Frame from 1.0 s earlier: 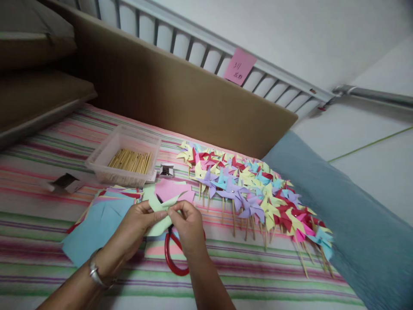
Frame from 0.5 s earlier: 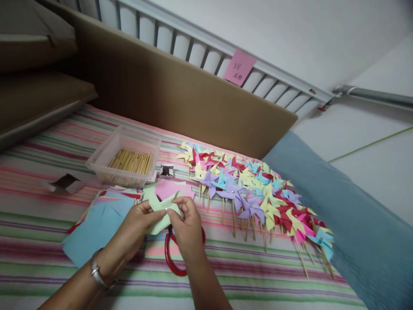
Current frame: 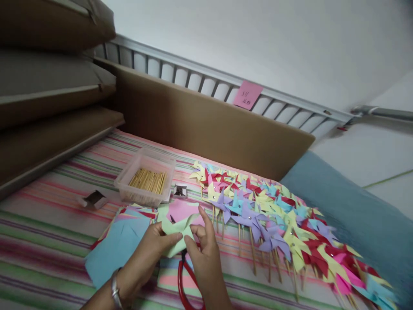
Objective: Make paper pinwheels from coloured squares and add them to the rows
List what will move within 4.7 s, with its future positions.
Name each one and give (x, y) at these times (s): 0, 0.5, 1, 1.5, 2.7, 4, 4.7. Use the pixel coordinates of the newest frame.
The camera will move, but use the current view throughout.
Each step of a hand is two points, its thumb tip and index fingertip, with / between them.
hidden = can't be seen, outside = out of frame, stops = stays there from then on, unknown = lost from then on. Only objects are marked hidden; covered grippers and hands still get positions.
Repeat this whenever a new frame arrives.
light green paper pinwheel: (179, 232) (161, 246) (130, 232) (128, 233) (186, 253) (184, 251) (183, 250)
left hand: (186, 231)/(188, 228) (168, 245)/(166, 244) (132, 240)/(138, 234) (129, 230)/(138, 229) (181, 243)/(184, 245) (179, 241)/(181, 243) (179, 242)/(181, 244)
right hand: (187, 234)/(198, 209) (180, 187)/(177, 182) (138, 178)/(141, 176) unknown

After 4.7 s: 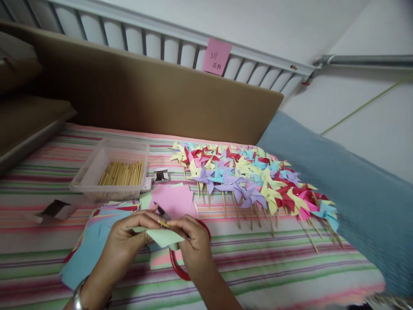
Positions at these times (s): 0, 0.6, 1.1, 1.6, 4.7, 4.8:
light green paper pinwheel: (163, 236) (162, 236) (161, 235) (164, 233) (212, 184) (212, 184)
wooden stick: (165, 224) (162, 223) (162, 225) (162, 224) (212, 208) (212, 208)
left hand: (158, 229)/(159, 231) (156, 229)/(157, 231) (157, 230)/(157, 231) (156, 227)/(154, 228) (146, 208)/(143, 197) (136, 206)/(132, 197)
right hand: (172, 225)/(165, 226) (175, 227)/(164, 225) (174, 229)/(163, 225) (174, 231)/(162, 225) (221, 218)/(217, 220) (221, 216)/(218, 221)

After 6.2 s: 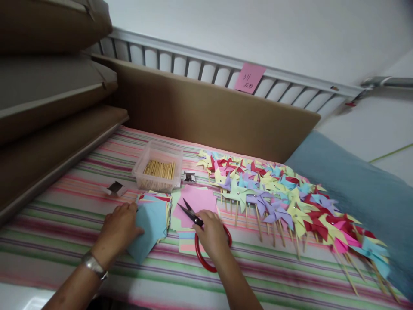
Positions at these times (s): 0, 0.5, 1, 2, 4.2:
red-handled scissors: (201, 229) (201, 229) (201, 229) (201, 229) (182, 273)
light blue paper square: (148, 227) (148, 227) (145, 226) (176, 212) (167, 208)
left hand: (137, 225)/(138, 211) (137, 221)/(137, 219) (137, 210)/(136, 215) (186, 213)/(182, 213) (146, 218)/(153, 212)
right hand: (197, 223)/(194, 215) (197, 224)/(194, 215) (198, 223)/(194, 215) (202, 215)/(198, 216) (164, 300)/(168, 284)

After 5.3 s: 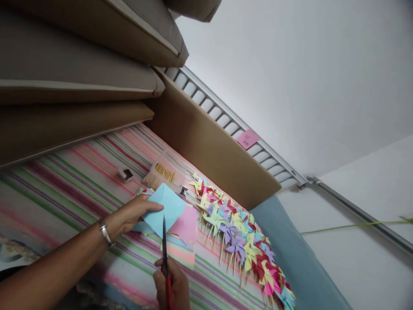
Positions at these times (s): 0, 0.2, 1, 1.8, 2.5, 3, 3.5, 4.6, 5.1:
red-handled scissors: (166, 263) (166, 263) (192, 274) (197, 232) (181, 254) (169, 269) hidden (167, 270) (201, 250)
light blue paper square: (164, 209) (164, 209) (161, 214) (175, 214) (167, 211) (167, 212) (166, 214) (161, 211) (164, 237)
left hand: (166, 208)/(167, 207) (167, 208)/(167, 207) (161, 214)/(162, 211) (176, 215)/(178, 216) (165, 211)/(166, 212) (167, 214)/(167, 214) (167, 215)/(168, 216) (165, 212)/(166, 212) (166, 239)/(170, 237)
right hand: (154, 272)/(153, 268) (153, 272)/(153, 268) (176, 287)/(182, 268) (188, 223)/(193, 214) unknown

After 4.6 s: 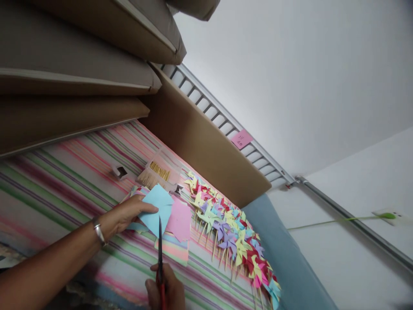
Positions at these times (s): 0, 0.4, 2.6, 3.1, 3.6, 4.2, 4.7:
red-handled scissors: (161, 267) (195, 247) (167, 272) (166, 272) (181, 257) (197, 238) (189, 242)
light blue paper square: (156, 209) (159, 235) (160, 219) (160, 219) (159, 224) (172, 229) (166, 216)
left hand: (160, 210)/(161, 210) (161, 236)/(165, 234) (164, 218)/(165, 218) (163, 219)/(164, 218) (161, 225)/(164, 223) (172, 220)/(174, 223) (170, 217)/(171, 215)
right hand: (146, 283)/(149, 275) (185, 243)/(188, 230) (160, 284)/(157, 275) (155, 284)/(155, 276) unknown

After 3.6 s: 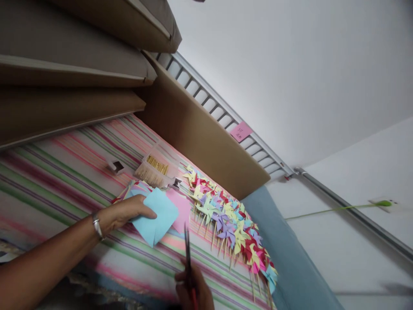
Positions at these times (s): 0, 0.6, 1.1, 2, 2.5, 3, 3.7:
red-handled scissors: (178, 246) (195, 228) (187, 232) (173, 261) stops
light blue paper square: (156, 216) (169, 220) (163, 208) (160, 211) stops
left hand: (157, 217)/(161, 215) (168, 211)/(171, 215) (167, 209)/(168, 207) (164, 212)/(165, 211) stops

